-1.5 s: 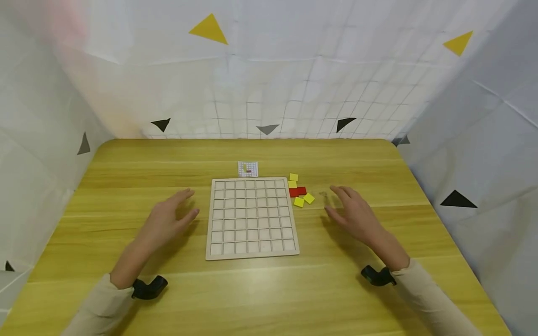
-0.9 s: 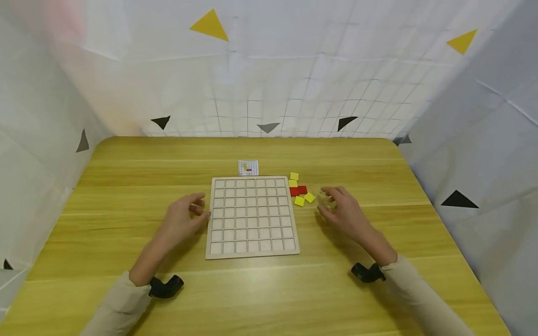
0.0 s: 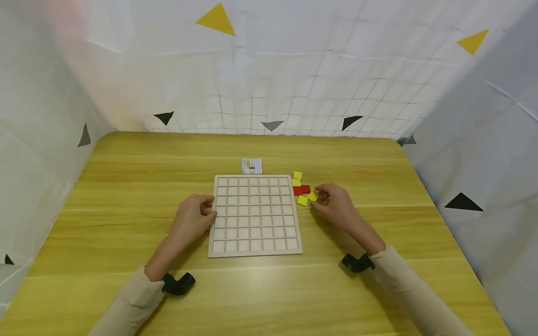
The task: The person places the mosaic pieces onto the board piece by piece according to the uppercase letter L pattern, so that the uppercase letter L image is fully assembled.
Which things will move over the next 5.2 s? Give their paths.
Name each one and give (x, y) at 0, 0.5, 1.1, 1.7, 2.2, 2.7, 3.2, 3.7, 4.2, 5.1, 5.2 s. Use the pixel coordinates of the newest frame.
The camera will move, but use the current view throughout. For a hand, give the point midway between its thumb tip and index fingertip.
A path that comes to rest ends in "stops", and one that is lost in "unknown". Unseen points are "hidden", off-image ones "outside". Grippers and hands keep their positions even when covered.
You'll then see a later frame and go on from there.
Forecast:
yellow square mosaic tile: (313, 197) (313, 196) (313, 196) (317, 196) (318, 201) (311, 208) (301, 211) (291, 210) (281, 208) (264, 199) (262, 198)
right hand: (318, 197) (316, 197) (317, 197) (321, 197) (321, 202) (315, 209) (305, 213) (295, 213) (286, 209) (267, 201) (266, 200)

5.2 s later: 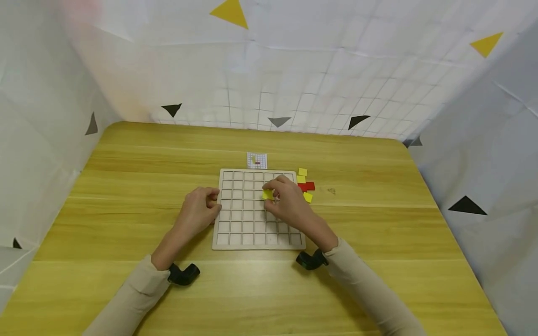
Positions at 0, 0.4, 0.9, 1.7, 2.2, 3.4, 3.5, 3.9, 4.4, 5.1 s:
yellow square mosaic tile: (267, 194) (262, 192) (255, 187) (249, 184) stops
right hand: (271, 196) (265, 193) (259, 189) (253, 185) (251, 184) (260, 184) (263, 184) (272, 190) (281, 202) (298, 212)

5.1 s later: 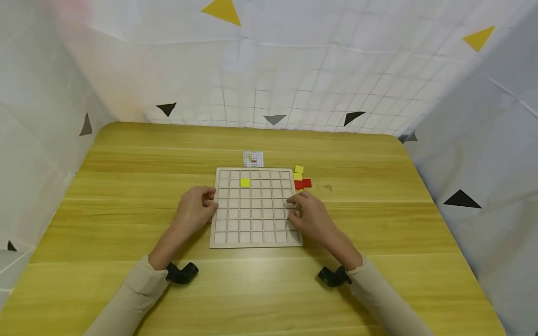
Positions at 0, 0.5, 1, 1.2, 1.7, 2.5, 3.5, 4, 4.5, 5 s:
yellow square mosaic tile: (303, 191) (303, 191) (303, 191) (303, 191) (303, 191) (303, 195) (305, 197) (303, 197) (295, 198) (284, 198)
right hand: (295, 209) (305, 209) (313, 203) (314, 200) (312, 196) (308, 197) (309, 199) (307, 199) (298, 200) (287, 199)

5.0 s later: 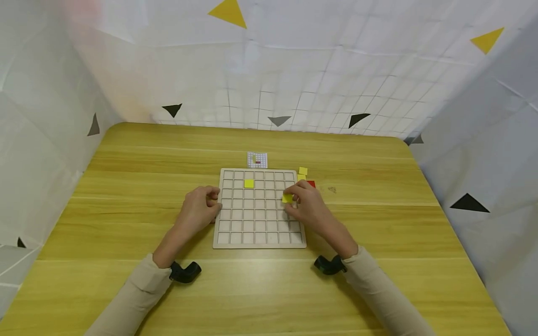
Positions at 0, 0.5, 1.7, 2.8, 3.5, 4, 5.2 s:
yellow square mosaic tile: (288, 199) (280, 198) (262, 198) (252, 196) stops
right hand: (291, 201) (283, 200) (267, 199) (256, 198) (254, 196) (253, 195) (258, 194)

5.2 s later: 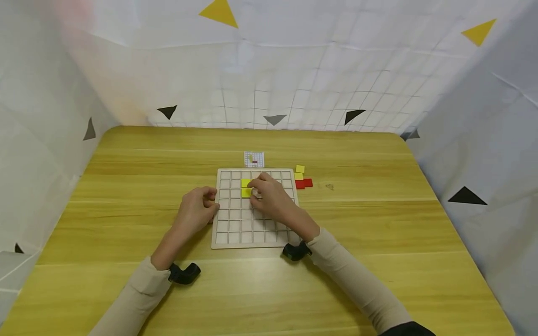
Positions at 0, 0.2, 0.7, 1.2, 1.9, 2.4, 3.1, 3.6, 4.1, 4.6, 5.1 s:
right hand: (255, 192) (257, 193) (267, 194) (280, 196) (297, 197) (309, 194) (319, 191) (321, 185) (321, 180) (318, 177) (317, 173)

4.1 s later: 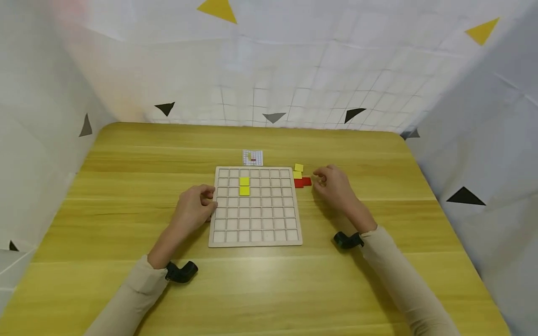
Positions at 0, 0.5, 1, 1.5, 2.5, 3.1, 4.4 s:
yellow square mosaic tile: (298, 167) (298, 167) (298, 167) (298, 167) (298, 167) (299, 165) (311, 162)
right hand: (320, 179) (317, 176) (316, 172) (310, 170) (306, 166) (305, 165) (316, 163)

